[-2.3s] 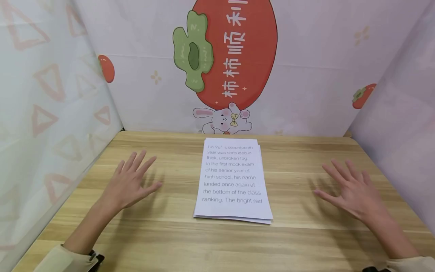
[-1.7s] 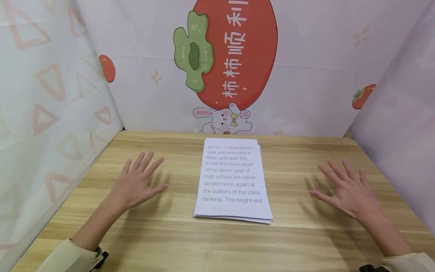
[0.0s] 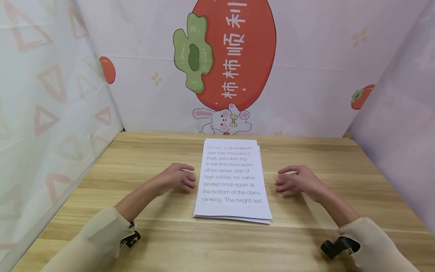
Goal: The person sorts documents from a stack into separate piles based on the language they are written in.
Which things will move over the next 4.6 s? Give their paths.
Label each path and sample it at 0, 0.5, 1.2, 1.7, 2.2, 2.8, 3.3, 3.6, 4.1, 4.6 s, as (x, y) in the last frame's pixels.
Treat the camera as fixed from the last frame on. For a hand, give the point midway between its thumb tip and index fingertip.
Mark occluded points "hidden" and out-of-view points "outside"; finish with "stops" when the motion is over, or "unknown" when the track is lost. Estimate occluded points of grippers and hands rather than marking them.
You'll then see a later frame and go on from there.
white sheet with English text: (232, 178) (232, 178) (232, 178) (232, 178) (232, 178) (231, 177) (232, 172) (230, 168) (224, 166) (215, 163)
left hand: (193, 174) (196, 173) (197, 173) (197, 173) (198, 174) (195, 173) (196, 174) (196, 174) (193, 171) (184, 168)
right hand: (279, 176) (272, 176) (268, 178) (267, 179) (266, 179) (262, 180) (262, 177) (262, 175) (257, 172) (248, 166)

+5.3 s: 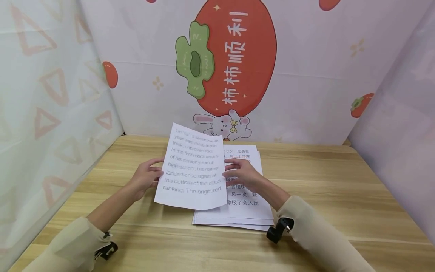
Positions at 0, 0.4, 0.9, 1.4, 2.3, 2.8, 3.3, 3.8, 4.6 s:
white sheet with English text: (194, 168) (184, 168) (173, 170) (164, 171) (161, 176) stops
left hand: (162, 167) (151, 167) (140, 169) (130, 171) (124, 173) (126, 172) (155, 168) (175, 167) (199, 165)
right hand: (224, 168) (214, 169) (205, 171) (195, 170) (192, 169) (192, 171) (203, 175) (231, 171) (267, 167)

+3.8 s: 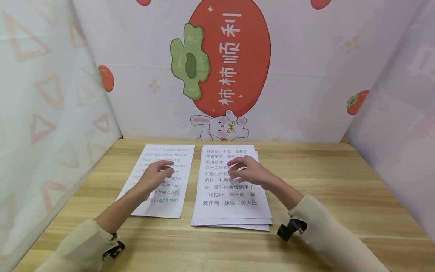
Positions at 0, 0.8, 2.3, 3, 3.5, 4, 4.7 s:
white sheet with Chinese text: (229, 182) (229, 182) (232, 181) (236, 180) (251, 174) (273, 173) (294, 175)
left hand: (173, 168) (197, 166) (200, 162) (206, 169) (221, 164) (244, 161) (268, 168)
right hand: (228, 172) (264, 166) (266, 164) (264, 168) (276, 161) (297, 159) (316, 160)

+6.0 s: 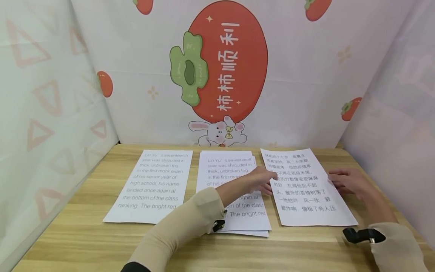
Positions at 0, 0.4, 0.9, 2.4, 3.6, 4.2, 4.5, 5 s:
left hand: (278, 181) (279, 181) (276, 178) (208, 163) (193, 173) stops

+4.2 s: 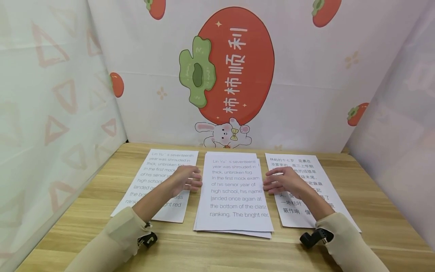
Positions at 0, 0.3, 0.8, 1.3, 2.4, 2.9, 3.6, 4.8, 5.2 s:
white sheet with English text: (234, 190) (234, 190) (234, 190) (234, 190) (234, 190) (237, 186) (236, 188) (229, 180) (221, 177)
left hand: (199, 173) (198, 173) (198, 173) (199, 174) (199, 175) (201, 175) (204, 181) (194, 171) (187, 165)
right hand: (267, 177) (267, 177) (267, 178) (270, 180) (263, 182) (263, 180) (266, 181) (259, 176) (251, 171)

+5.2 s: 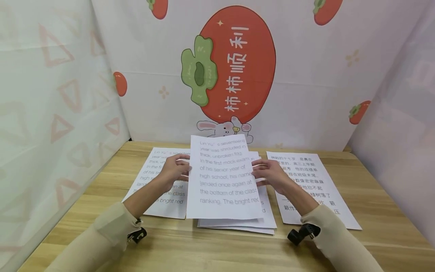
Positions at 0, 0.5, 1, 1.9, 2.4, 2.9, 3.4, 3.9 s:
white sheet with English text: (222, 175) (209, 168) (195, 171) (173, 176) (165, 176) (164, 180) stops
left hand: (189, 163) (177, 158) (165, 157) (150, 157) (140, 156) (137, 164) (140, 167) (161, 166)
right hand: (252, 169) (242, 166) (228, 167) (205, 174) (196, 177) (195, 177) (199, 175) (210, 179)

